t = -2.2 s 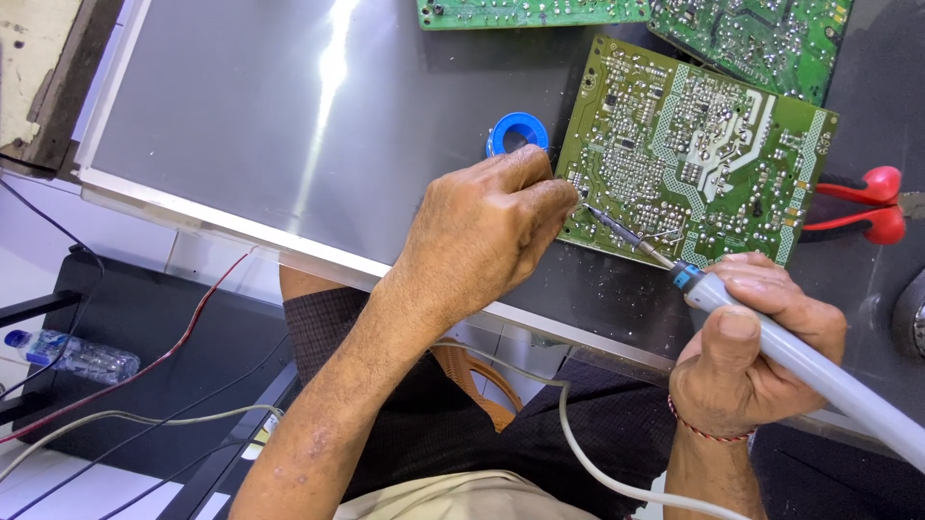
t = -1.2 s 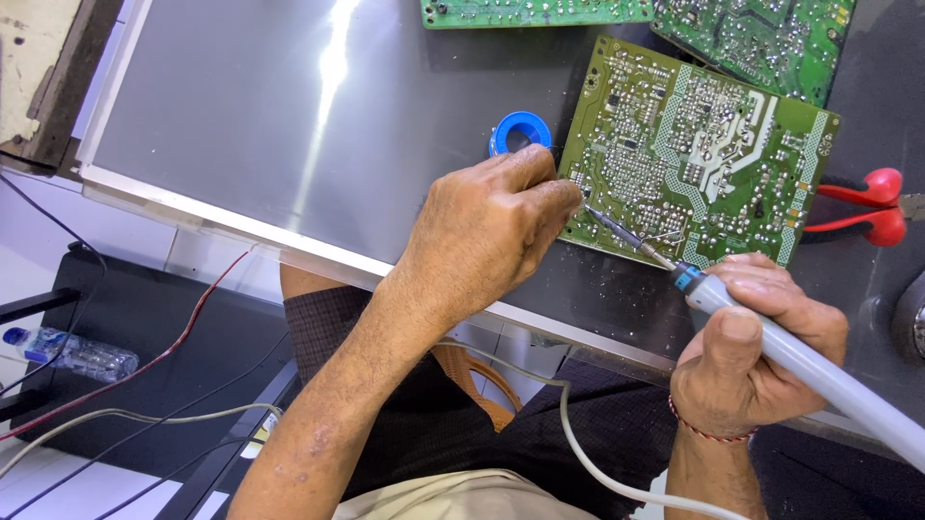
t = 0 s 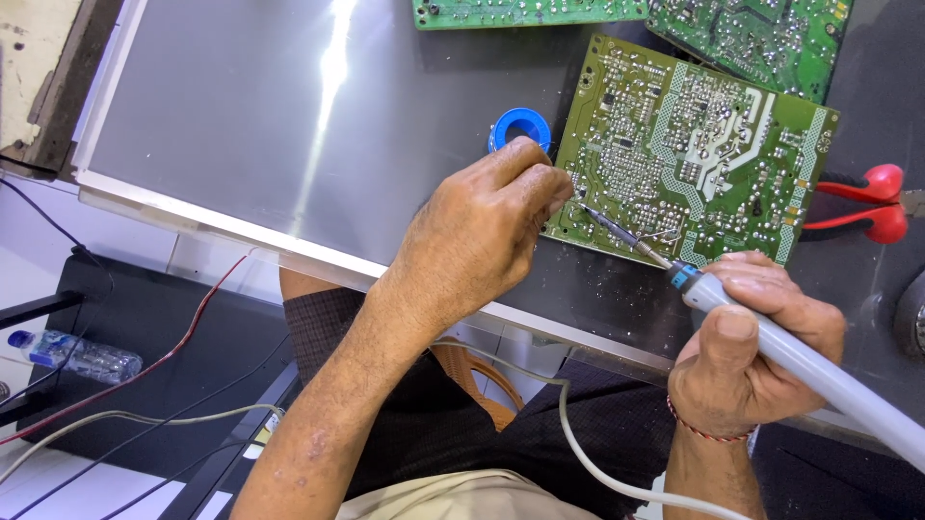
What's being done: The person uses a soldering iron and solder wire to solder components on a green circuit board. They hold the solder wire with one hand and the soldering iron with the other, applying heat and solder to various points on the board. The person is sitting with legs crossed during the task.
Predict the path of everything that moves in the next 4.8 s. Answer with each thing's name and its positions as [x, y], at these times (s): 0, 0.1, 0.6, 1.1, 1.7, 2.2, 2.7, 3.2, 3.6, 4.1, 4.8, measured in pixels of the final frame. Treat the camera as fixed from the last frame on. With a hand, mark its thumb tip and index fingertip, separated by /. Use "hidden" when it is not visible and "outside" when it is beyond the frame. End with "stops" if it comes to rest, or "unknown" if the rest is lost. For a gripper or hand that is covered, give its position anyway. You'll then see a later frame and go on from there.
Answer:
grey-handled soldering iron: [763, 334] [763, 334] [762, 333] [764, 335] [765, 336] [762, 334] [761, 331] [766, 336] [762, 329] [766, 335] [799, 346]
thin solder wire: [575, 194] [574, 193] [577, 195] [576, 197] [576, 196] [577, 197] [575, 194] [576, 195] [576, 192] [575, 192] [568, 169]
left hand: [542, 199]/[557, 190] [547, 196]/[557, 189] [543, 198]/[558, 196] [556, 196]/[557, 193] [540, 198]/[556, 197] [547, 196]/[555, 194] [550, 195]/[553, 195] [544, 197]/[555, 196] [555, 196]/[557, 193] [541, 193]/[552, 191] [544, 179]/[552, 180]
right hand: [732, 315]/[750, 298] [732, 315]/[750, 298] [729, 313]/[750, 296] [733, 315]/[751, 298] [733, 315]/[754, 302] [729, 315]/[747, 298] [729, 311]/[747, 294] [733, 315]/[754, 301] [729, 311]/[750, 291] [734, 317]/[754, 300] [781, 332]/[791, 312]

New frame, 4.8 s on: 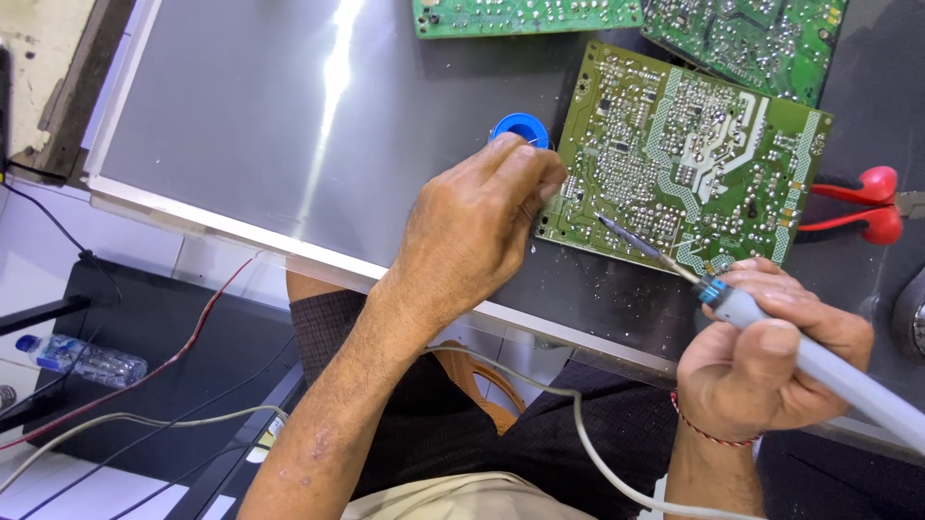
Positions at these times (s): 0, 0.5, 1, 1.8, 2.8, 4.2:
grey-handled soldering iron: [792, 345] [880, 400] [885, 404] [923, 445] outside outside
thin solder wire: [564, 173] [569, 155] [537, 149] [569, 178] [599, 169] [526, 134]
left hand: [540, 183]/[548, 184] [553, 167]/[554, 154] [512, 134]/[512, 134] [560, 176]/[562, 173] [577, 179]/[581, 173] [514, 145]/[506, 141]
right hand: [773, 332]/[785, 312] [919, 452]/[894, 389] [900, 413]/[895, 384] [899, 411]/[888, 378] outside [917, 405]/[924, 373]

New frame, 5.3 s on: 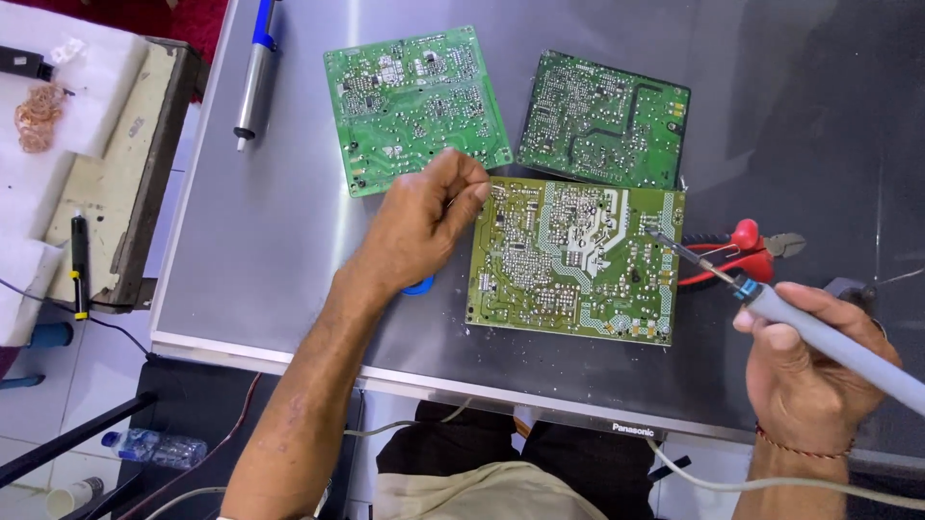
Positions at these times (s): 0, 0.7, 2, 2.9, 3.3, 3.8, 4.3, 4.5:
grey-handled soldering iron: [804, 324] [758, 197] [728, 227] stops
thin solder wire: [494, 186] [550, 178] [554, 207] stops
left hand: [483, 186]/[477, 197] [543, 174]/[530, 179] [546, 204]/[544, 199] stops
right hand: [772, 329]/[785, 288] [732, 182]/[724, 180] [680, 208]/[684, 213] stops

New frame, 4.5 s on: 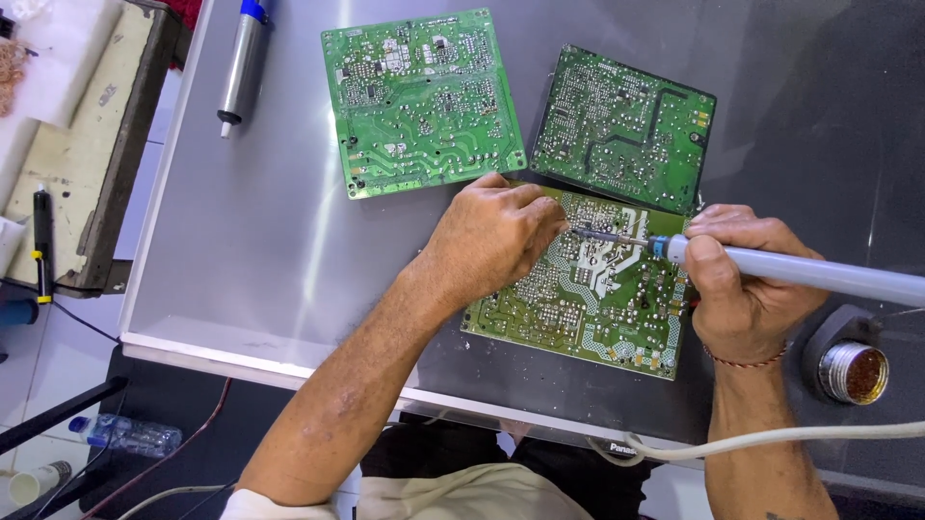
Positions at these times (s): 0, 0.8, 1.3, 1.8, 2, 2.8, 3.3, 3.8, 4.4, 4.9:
grey-handled soldering iron: [753, 263] [754, 259] [751, 261] [745, 263] [743, 262] [750, 262] [754, 253] [752, 257] [745, 257] [768, 249]
right hand: [704, 235]/[703, 241] [709, 231]/[714, 241] [707, 236]/[710, 241] [696, 235]/[700, 237] [693, 235]/[700, 240] [703, 238]/[707, 238] [712, 228]/[715, 233] [713, 234]/[720, 236] [701, 233]/[706, 240] [739, 227]/[743, 235]

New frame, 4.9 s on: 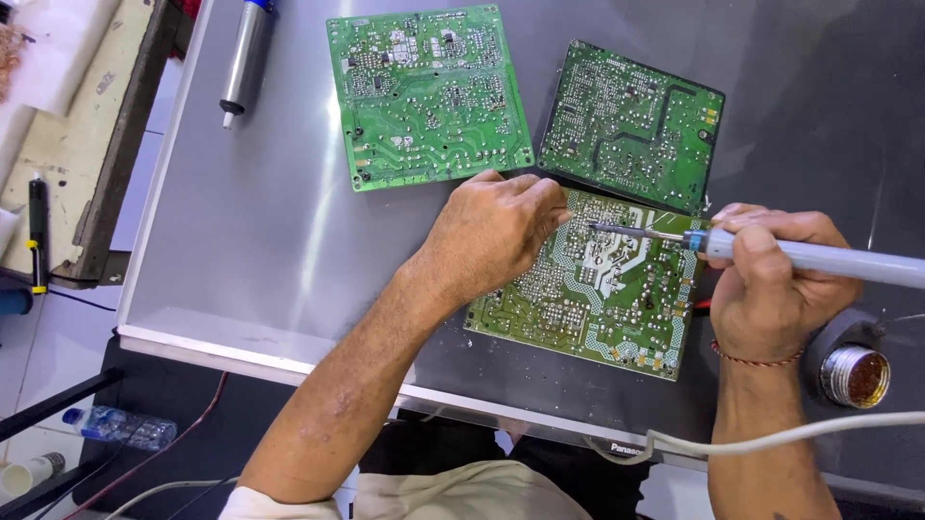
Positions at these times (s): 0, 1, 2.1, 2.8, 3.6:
grey-handled soldering iron: [778, 253] [757, 257] [758, 268] [756, 267] [770, 265]
thin solder wire: [572, 217] [570, 216] [573, 232] stops
left hand: [564, 215]/[556, 207] [545, 218]/[557, 213] [567, 228]/[560, 217] stops
right hand: [748, 230]/[752, 238] [714, 231]/[720, 238] [723, 245]/[726, 247] [719, 241]/[723, 246] [746, 244]/[743, 245]

